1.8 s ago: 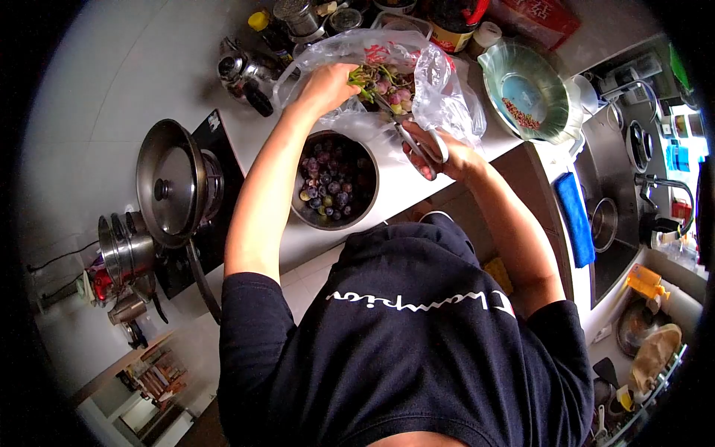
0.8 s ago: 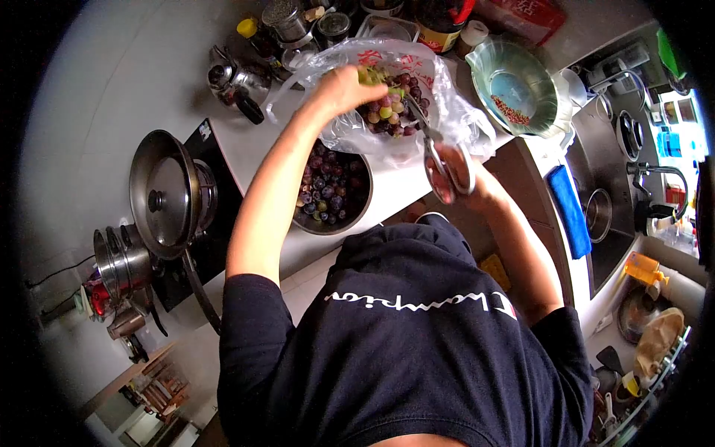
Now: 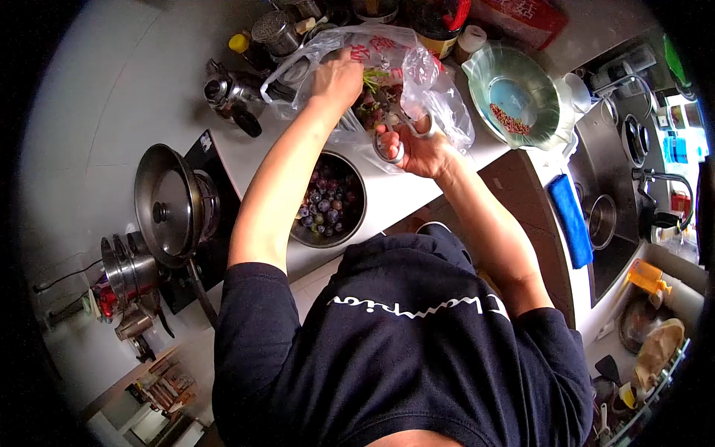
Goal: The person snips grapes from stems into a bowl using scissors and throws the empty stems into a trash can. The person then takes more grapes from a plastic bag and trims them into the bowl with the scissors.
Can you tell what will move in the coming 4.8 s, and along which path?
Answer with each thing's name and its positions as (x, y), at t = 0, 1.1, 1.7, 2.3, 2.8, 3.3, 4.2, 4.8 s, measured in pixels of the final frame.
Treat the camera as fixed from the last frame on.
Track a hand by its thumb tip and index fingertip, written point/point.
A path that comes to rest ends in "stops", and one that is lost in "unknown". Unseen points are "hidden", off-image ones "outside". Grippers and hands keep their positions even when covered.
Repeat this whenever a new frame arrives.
grey-handled kitchen scissors: (394, 124) (417, 134) (408, 137) (398, 132) (403, 127) (406, 133) (409, 117) (393, 118)
left hand: (352, 73)/(352, 72) (352, 84)/(356, 80) (347, 86)/(352, 76) (348, 90)/(351, 75) (357, 85)/(351, 77) stops
right hand: (408, 106)/(382, 128) (429, 116)/(402, 144) (420, 126)/(397, 142) (402, 126)/(389, 140) (415, 113)/(396, 142) (403, 122)/(400, 151) (416, 99)/(402, 138) (389, 109)/(388, 129)

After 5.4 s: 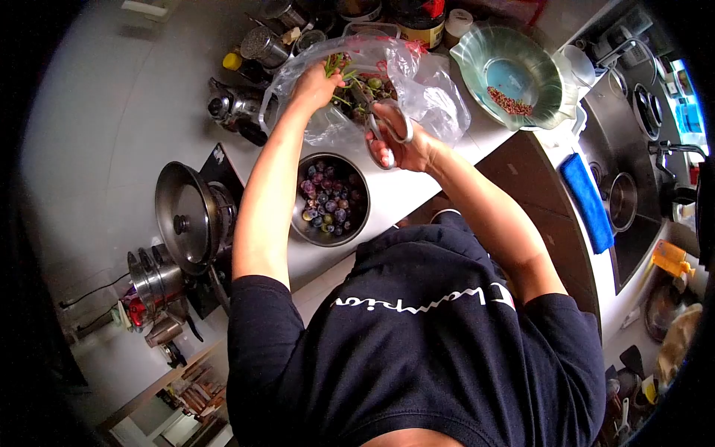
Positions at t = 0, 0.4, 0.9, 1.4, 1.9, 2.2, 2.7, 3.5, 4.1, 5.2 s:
grey-handled kitchen scissors: (377, 117) (378, 119) (373, 120) (375, 120) (361, 114) (370, 125) (376, 123) (386, 120) (367, 142) (369, 134)
grape bunch with green stem: (346, 77) (345, 77) (344, 76) (338, 75) (334, 77) (332, 78) (338, 77) (333, 78) (346, 88) (333, 88)
left hand: (339, 76)/(333, 74) (339, 76)/(333, 75) (339, 75)/(335, 76) (331, 73)/(326, 74) (330, 74)/(328, 76) (328, 69)/(326, 71) (333, 78)/(329, 79) (325, 71)/(320, 72) (333, 98)/(323, 92) (326, 97)/(315, 92)
right hand: (379, 104)/(371, 139) (377, 108)/(370, 138) (370, 105)/(367, 133) (374, 108)/(369, 138) (366, 101)/(355, 126) (371, 114)/(367, 143) (373, 110)/(371, 139) (381, 114)/(383, 140) (363, 132)/(359, 164) (369, 127)/(365, 157)

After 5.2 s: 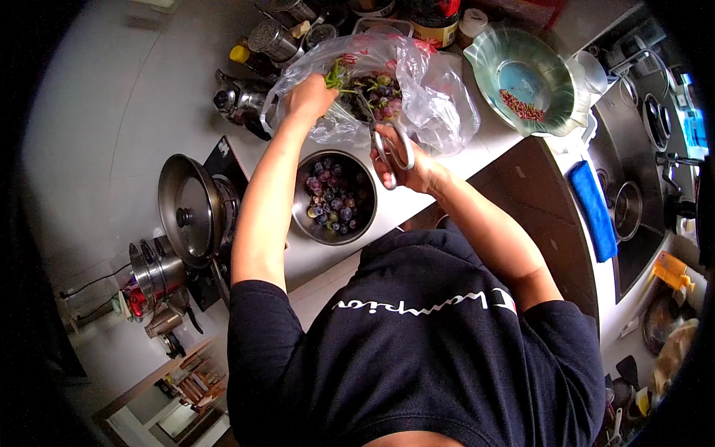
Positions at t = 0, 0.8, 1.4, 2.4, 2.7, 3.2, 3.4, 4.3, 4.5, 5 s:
grey-handled kitchen scissors: (379, 134) (373, 132) (373, 162) (381, 165) (376, 170) (360, 151) (358, 148) (371, 149) (373, 156) (361, 147)
grape bunch with green stem: (343, 84) (341, 80) (343, 94) (329, 96) (326, 95) (328, 93) (329, 92) (328, 91) (327, 92) (320, 98)
left hand: (335, 93)/(324, 88) (337, 92)/(324, 88) (336, 95)/(325, 87) (323, 90)/(314, 94) (324, 89)/(318, 93) (327, 88)/(321, 95) (326, 89)/(321, 93) (326, 86)/(322, 93) (325, 86)/(321, 93) (319, 92)/(318, 98)
right hand: (379, 126)/(374, 157) (370, 129)/(371, 154) (370, 169)/(384, 181) (377, 173)/(389, 184) (372, 180)/(382, 187) (367, 140)/(355, 175) (361, 139)/(352, 169) (371, 140)/(365, 170) (370, 151)/(372, 175) (368, 134)/(354, 167)

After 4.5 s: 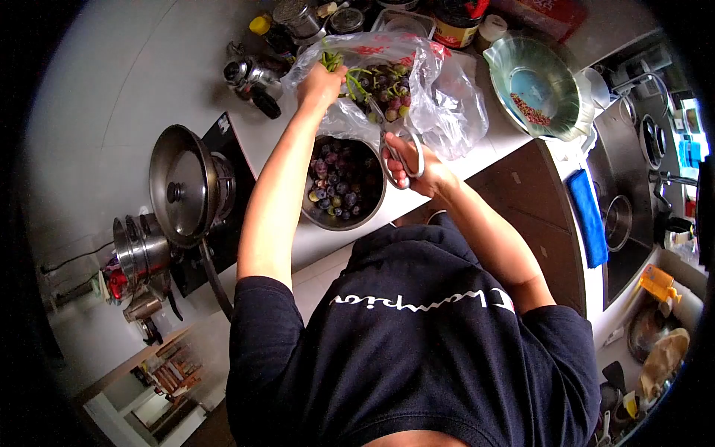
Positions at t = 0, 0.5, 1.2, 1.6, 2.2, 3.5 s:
grey-handled kitchen scissors: (391, 139) (380, 129) (382, 124) (387, 130) (422, 155) (484, 254)
grape bunch with green stem: (345, 74) (338, 79) (338, 77) (341, 78) (343, 90) (414, 188)
left hand: (344, 68)/(338, 74) (338, 73)/(335, 79) (339, 74)/(336, 81) (341, 73)/(337, 78) (346, 84)/(342, 89) (420, 190)/(428, 191)
right hand: (389, 133)/(388, 158) (388, 117)/(370, 149) (387, 111)/(379, 136) (388, 119)/(387, 142) (411, 158)/(425, 174) (481, 282)/(469, 264)

